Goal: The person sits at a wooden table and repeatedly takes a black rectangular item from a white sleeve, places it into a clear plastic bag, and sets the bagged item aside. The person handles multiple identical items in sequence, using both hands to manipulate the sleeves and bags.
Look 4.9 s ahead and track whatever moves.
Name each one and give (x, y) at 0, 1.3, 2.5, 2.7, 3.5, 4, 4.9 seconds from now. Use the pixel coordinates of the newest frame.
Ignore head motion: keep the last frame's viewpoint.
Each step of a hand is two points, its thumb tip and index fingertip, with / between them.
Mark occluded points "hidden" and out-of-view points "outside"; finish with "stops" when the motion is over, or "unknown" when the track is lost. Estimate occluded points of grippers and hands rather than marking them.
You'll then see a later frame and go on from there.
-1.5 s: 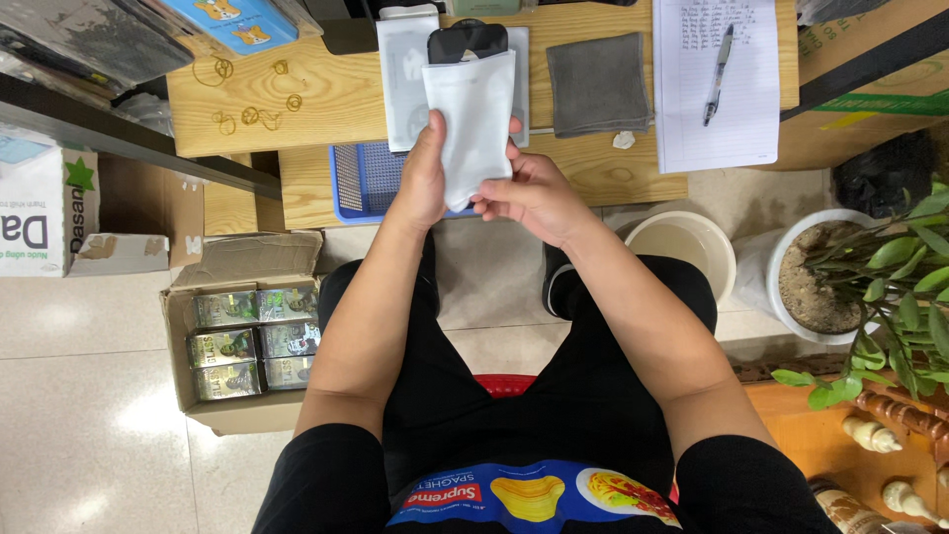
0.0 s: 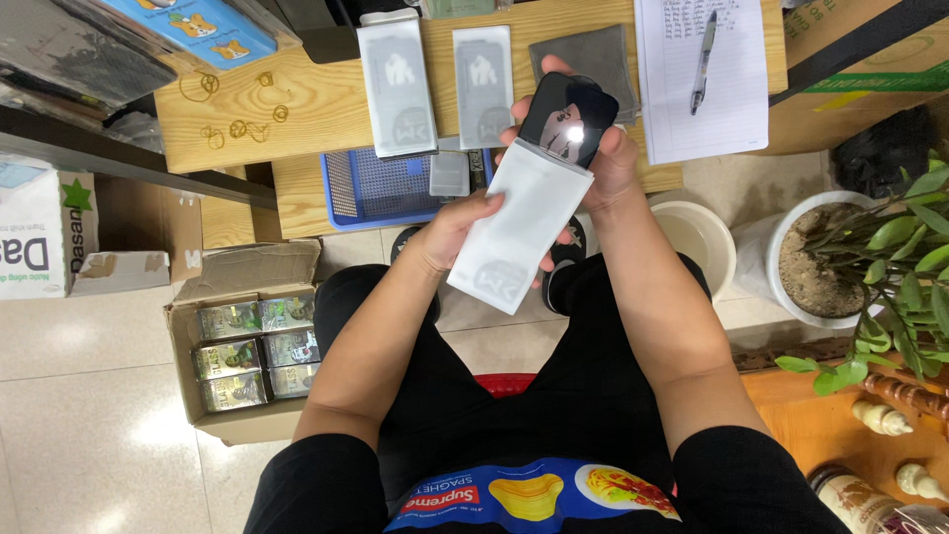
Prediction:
white translucent sleeve: (519, 225) (528, 222) (487, 169) (484, 167) (415, 131) (483, 166) (434, 140)
black glass screen protector: (566, 128) (629, 72) (493, 168) (489, 167) (423, 131) (486, 164) (439, 132)
left hand: (501, 207)/(559, 212) (516, 221)/(570, 212) (459, 153)/(515, 150) (457, 150)/(505, 149) (381, 118)/(449, 107) (457, 148)/(500, 156) (397, 120)/(467, 120)
right hand: (614, 142)/(550, 73) (716, 43)/(646, 14) (528, 148)/(521, 78) (513, 165)/(496, 92) (439, 274)/(404, 225) (504, 171)/(476, 116) (443, 263)/(409, 223)

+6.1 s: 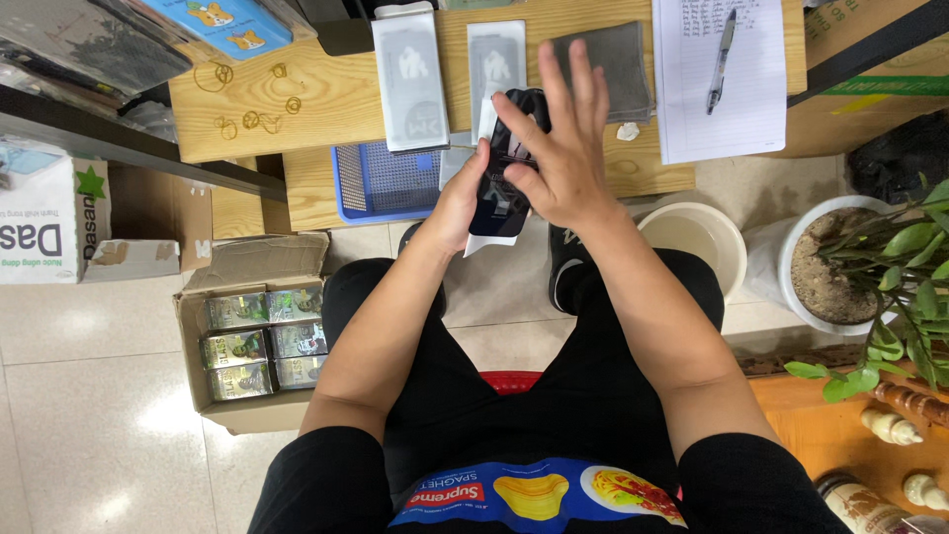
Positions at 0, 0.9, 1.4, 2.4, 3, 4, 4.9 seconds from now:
white translucent sleeve: (491, 178) (482, 160) (427, 133) (434, 141) (423, 144) (431, 144) (485, 154)
black glass screen protector: (507, 166) (487, 146) (425, 113) (435, 116) (417, 114) (452, 128) (499, 135)
left hand: (486, 147)/(531, 140) (455, 131)/(509, 139) (384, 110)/(460, 90) (395, 108)/(460, 93) (368, 109)/(442, 88) (435, 122)/(436, 97) (524, 191)/(493, 93)
right hand: (513, 181)/(498, 105) (538, 151)/(529, 76) (498, 190)/(464, 146) (482, 242)/(445, 187) (500, 214)/(476, 155) (494, 246)/(453, 200) (546, 165)/(531, 101)

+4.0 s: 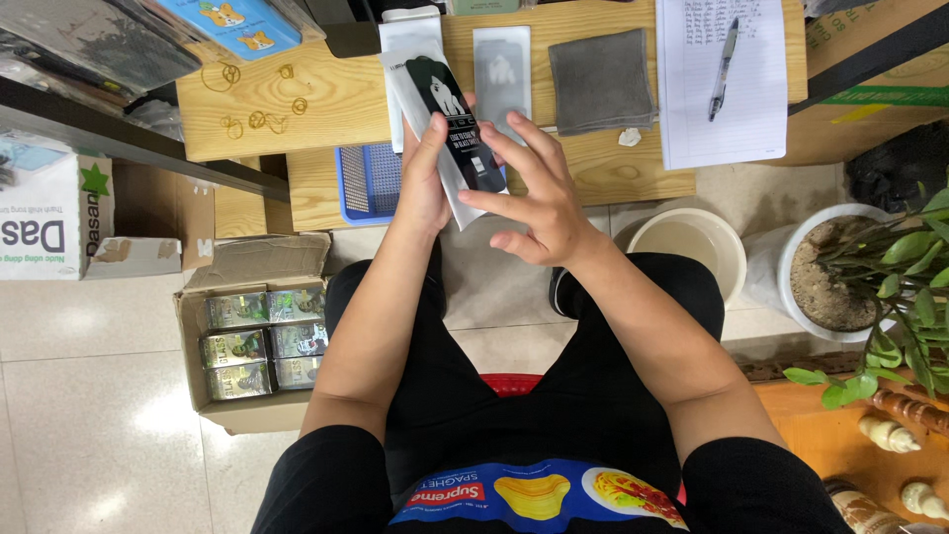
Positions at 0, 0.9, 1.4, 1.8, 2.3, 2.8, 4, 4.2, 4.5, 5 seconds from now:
white translucent sleeve: (437, 145) (491, 157) (460, 141) (483, 153) (493, 151) (470, 137) (480, 142) stops
black glass screen protector: (458, 131) (505, 137) (489, 150) (506, 138) (513, 148) (561, 149) (540, 154) stops
left hand: (441, 124)/(443, 99) (529, 194)/(500, 97) (489, 151)/(458, 89) (524, 203)/(480, 84) (546, 218)/(499, 87) (484, 152)/(468, 102) (499, 156)/(493, 128) (496, 154)/(492, 130) (497, 156)/(493, 128) (501, 163)/(496, 130)
right hand: (499, 247)/(459, 201) (552, 168)/(538, 105) (508, 229)/(473, 190) (529, 194)/(491, 154) (515, 165)/(543, 91) (609, 122)/(566, 79) (585, 104)/(531, 124) (584, 100)/(528, 113) (590, 104)/(525, 122) (591, 107)/(531, 133)

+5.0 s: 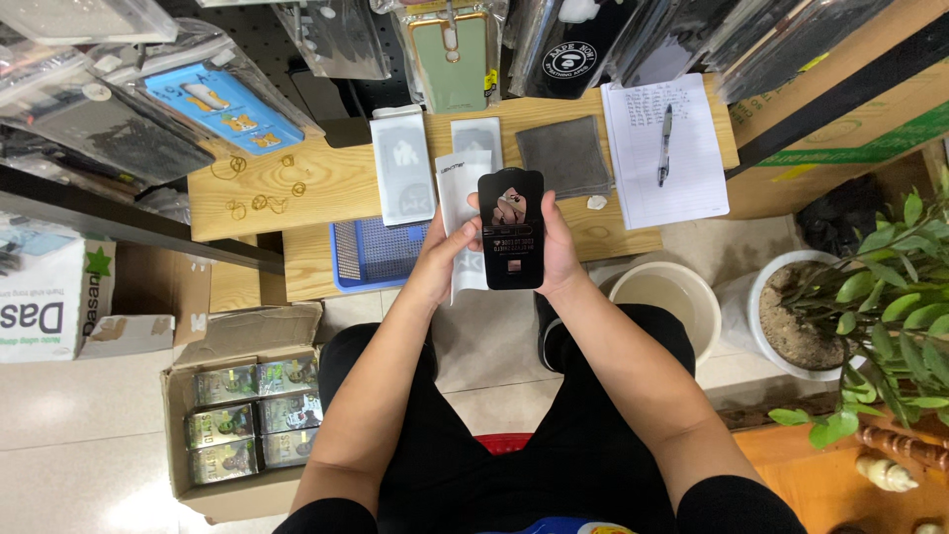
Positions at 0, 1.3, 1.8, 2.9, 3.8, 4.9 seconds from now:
white translucent sleeve: (463, 220) (478, 210) (450, 225) (476, 239) (489, 236) (498, 290)
black glass screen protector: (512, 228) (495, 213) (472, 210) (506, 247) (568, 220) (578, 210)
left hand: (480, 232)/(475, 204) (507, 241)/(476, 180) (443, 213)/(486, 200) (482, 244)/(522, 237) (481, 231)/(493, 237) (519, 269)/(514, 272)
right hand: (551, 185)/(503, 207) (506, 206)/(519, 157) (510, 208)/(509, 171) (533, 237)/(511, 199) (613, 186)/(555, 170) (644, 171)/(559, 151)

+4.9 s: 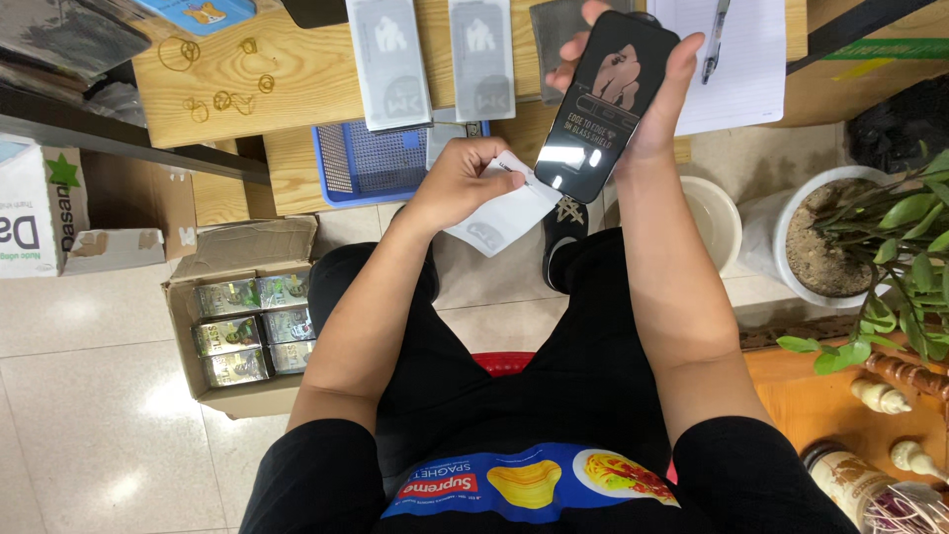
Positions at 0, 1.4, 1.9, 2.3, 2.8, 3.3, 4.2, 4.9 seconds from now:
white translucent sleeve: (501, 208) (507, 195) (462, 140) (472, 119) (466, 117) (428, 137) (531, 149) (379, 58)
black glass screen protector: (605, 107) (513, 120) (453, 94) (473, 115) hidden hidden hidden hidden
left hand: (526, 183)/(520, 186) (511, 154)/(513, 146) (458, 118)/(454, 99) (470, 123)/(465, 114) (458, 112)/(452, 109) (357, 72)/(369, 116) (519, 158)/(503, 160) (360, 46)/(360, 74)
right hand: (701, 51)/(586, 22) (542, 107)/(491, 79) (487, 145)/(499, 155) (500, 127)/(502, 122) (486, 138)/(486, 119) (450, 212)/(453, 219) (529, 81)/(546, 107) (503, 97)/(517, 119)

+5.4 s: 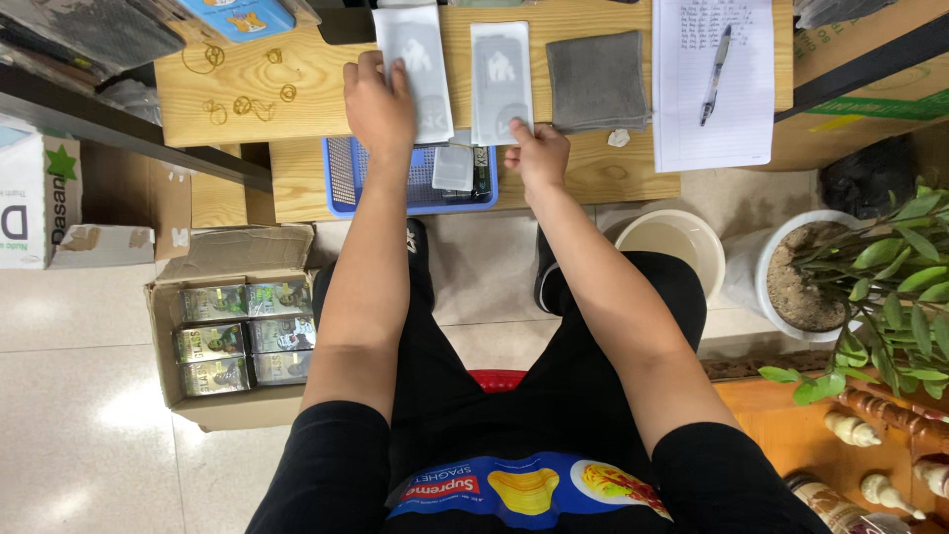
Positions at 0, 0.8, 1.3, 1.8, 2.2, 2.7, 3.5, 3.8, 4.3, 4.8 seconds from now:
white translucent sleeve: (414, 73) (404, 144) stops
white translucent sleeve: (501, 83) (533, 143) (507, 241) (521, 314) (452, 465) (455, 508) outside outside outside outside
black glass screen protector: hidden (529, 106) (507, 153) (524, 193) (470, 274) (487, 276) (518, 280) (530, 287) (535, 282) (546, 282)
right hand: (511, 123)/(518, 141) (552, 153)/(551, 169) (534, 210)/(532, 214) (525, 262)/(522, 259) (494, 319)/(493, 316) (498, 321)/(493, 323) (556, 299)/(499, 250) (559, 291)/(525, 240) (537, 283)/(541, 282) (584, 251)/(527, 230)

